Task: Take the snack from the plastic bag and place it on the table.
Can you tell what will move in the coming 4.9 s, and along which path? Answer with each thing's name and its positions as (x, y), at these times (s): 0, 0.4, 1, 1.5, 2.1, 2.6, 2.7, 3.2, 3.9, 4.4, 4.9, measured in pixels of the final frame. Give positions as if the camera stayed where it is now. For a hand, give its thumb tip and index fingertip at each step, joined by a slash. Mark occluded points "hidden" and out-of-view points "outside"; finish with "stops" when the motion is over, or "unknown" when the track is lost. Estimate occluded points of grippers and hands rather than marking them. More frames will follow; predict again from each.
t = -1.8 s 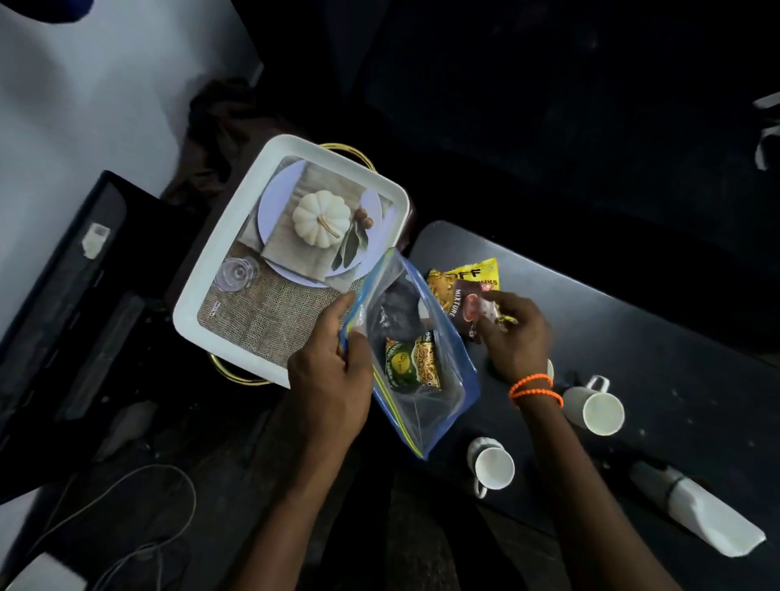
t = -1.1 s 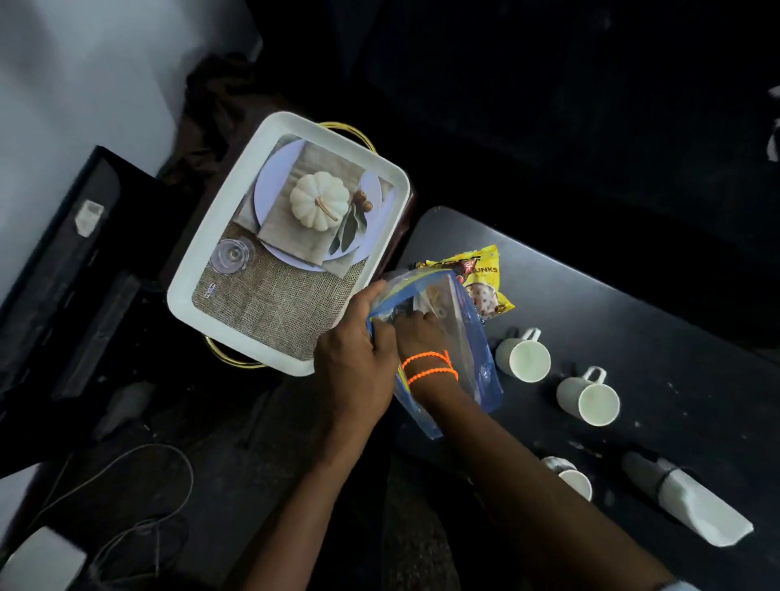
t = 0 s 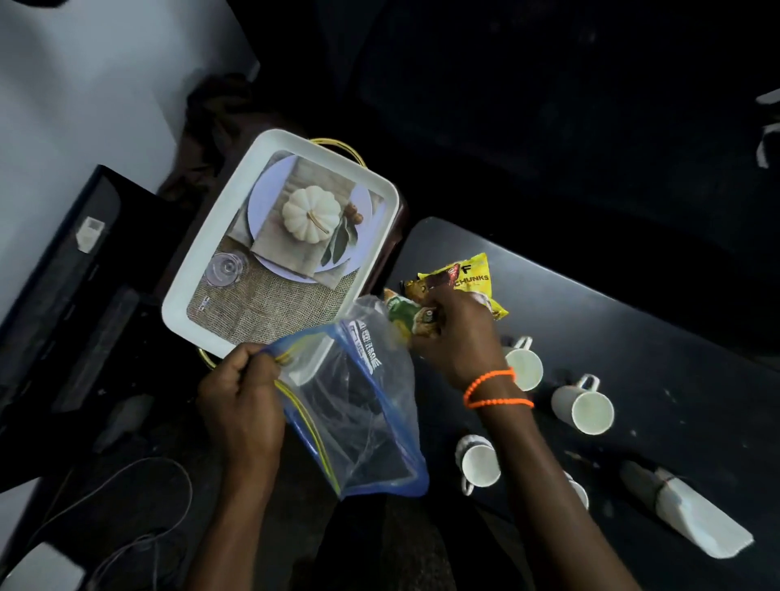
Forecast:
clear zip bag with blue trim: (353, 402) (353, 390) (512, 362) (616, 372) outside outside outside outside hidden hidden hidden
green snack packet: (411, 317) (418, 318) (418, 318) (418, 318) (418, 318) (418, 318) (418, 318) (418, 318) (418, 318) (418, 318) (425, 324)
brown mixture snack packet: (433, 284) (433, 284) (433, 284) (433, 284) (433, 284) (433, 284) (433, 284) (433, 284) (433, 284) (433, 284) (521, 297)
left hand: (271, 367)/(287, 360) (282, 358)/(286, 358) (516, 308)/(526, 330) (667, 354)/(641, 317) outside outside outside outside outside (578, 292)/(600, 283) (423, 281)/(420, 281)
right hand: (413, 335)/(425, 308) (449, 347)/(475, 316) (515, 374)/(520, 339) (631, 367)/(644, 373) outside outside outside outside outside (655, 337)/(665, 306) (441, 299)/(447, 289)

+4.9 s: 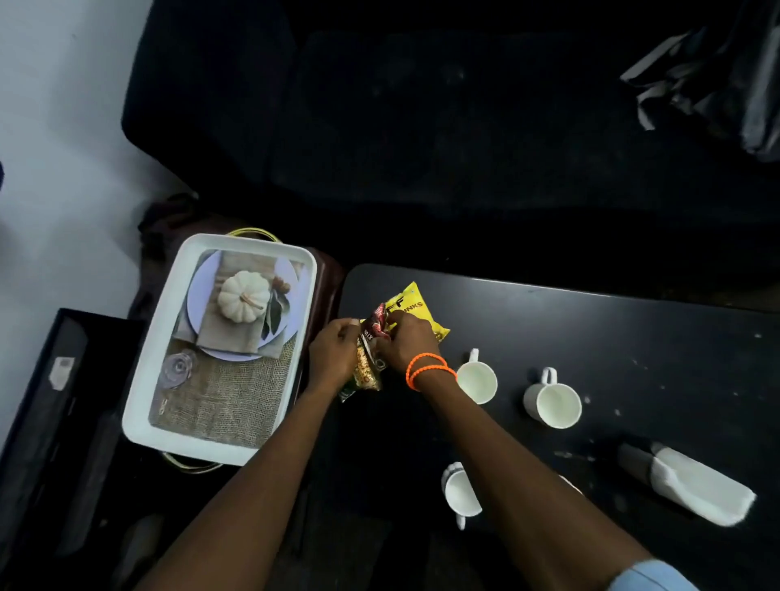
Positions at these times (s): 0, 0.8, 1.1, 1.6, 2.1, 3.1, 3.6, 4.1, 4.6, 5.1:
green snack packet: (363, 366) (375, 353) (375, 353) (375, 353) (375, 353) (375, 353) (375, 353) (375, 353) (380, 349) (359, 367)
brown mixture snack packet: (379, 323) (515, 314) (518, 326) (510, 308) (507, 309) (514, 314) stops
left hand: (356, 326)/(357, 326) (444, 279)/(446, 276) (517, 323)/(505, 301) (498, 317)/(510, 285) (497, 326)/(495, 283) (400, 306)/(400, 289) (415, 342)/(422, 289) (415, 335)/(422, 276) (376, 341)/(369, 296) (350, 358)/(345, 353)
right hand: (375, 338)/(382, 327) (510, 325)/(520, 331) (527, 329)/(539, 301) (512, 326)/(515, 299) (516, 321)/(517, 305) (428, 313)/(454, 302) (442, 320)/(432, 291) (433, 326)/(434, 285) (387, 338)/(401, 322) (357, 362)/(368, 357)

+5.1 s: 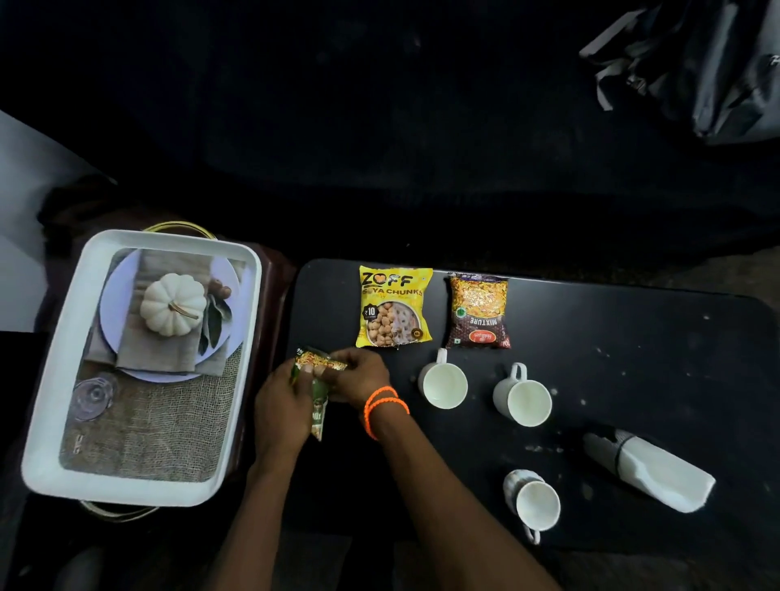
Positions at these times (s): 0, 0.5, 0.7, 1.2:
green snack packet: (317, 384) (461, 289) (557, 282) (591, 304)
left hand: (307, 369)/(301, 362) (442, 269)/(437, 282) (532, 277)/(513, 257) (565, 330)/(562, 290)
right hand: (315, 373)/(327, 365) (441, 325)/(457, 288) (534, 315)/(551, 284) (565, 336)/(583, 294)

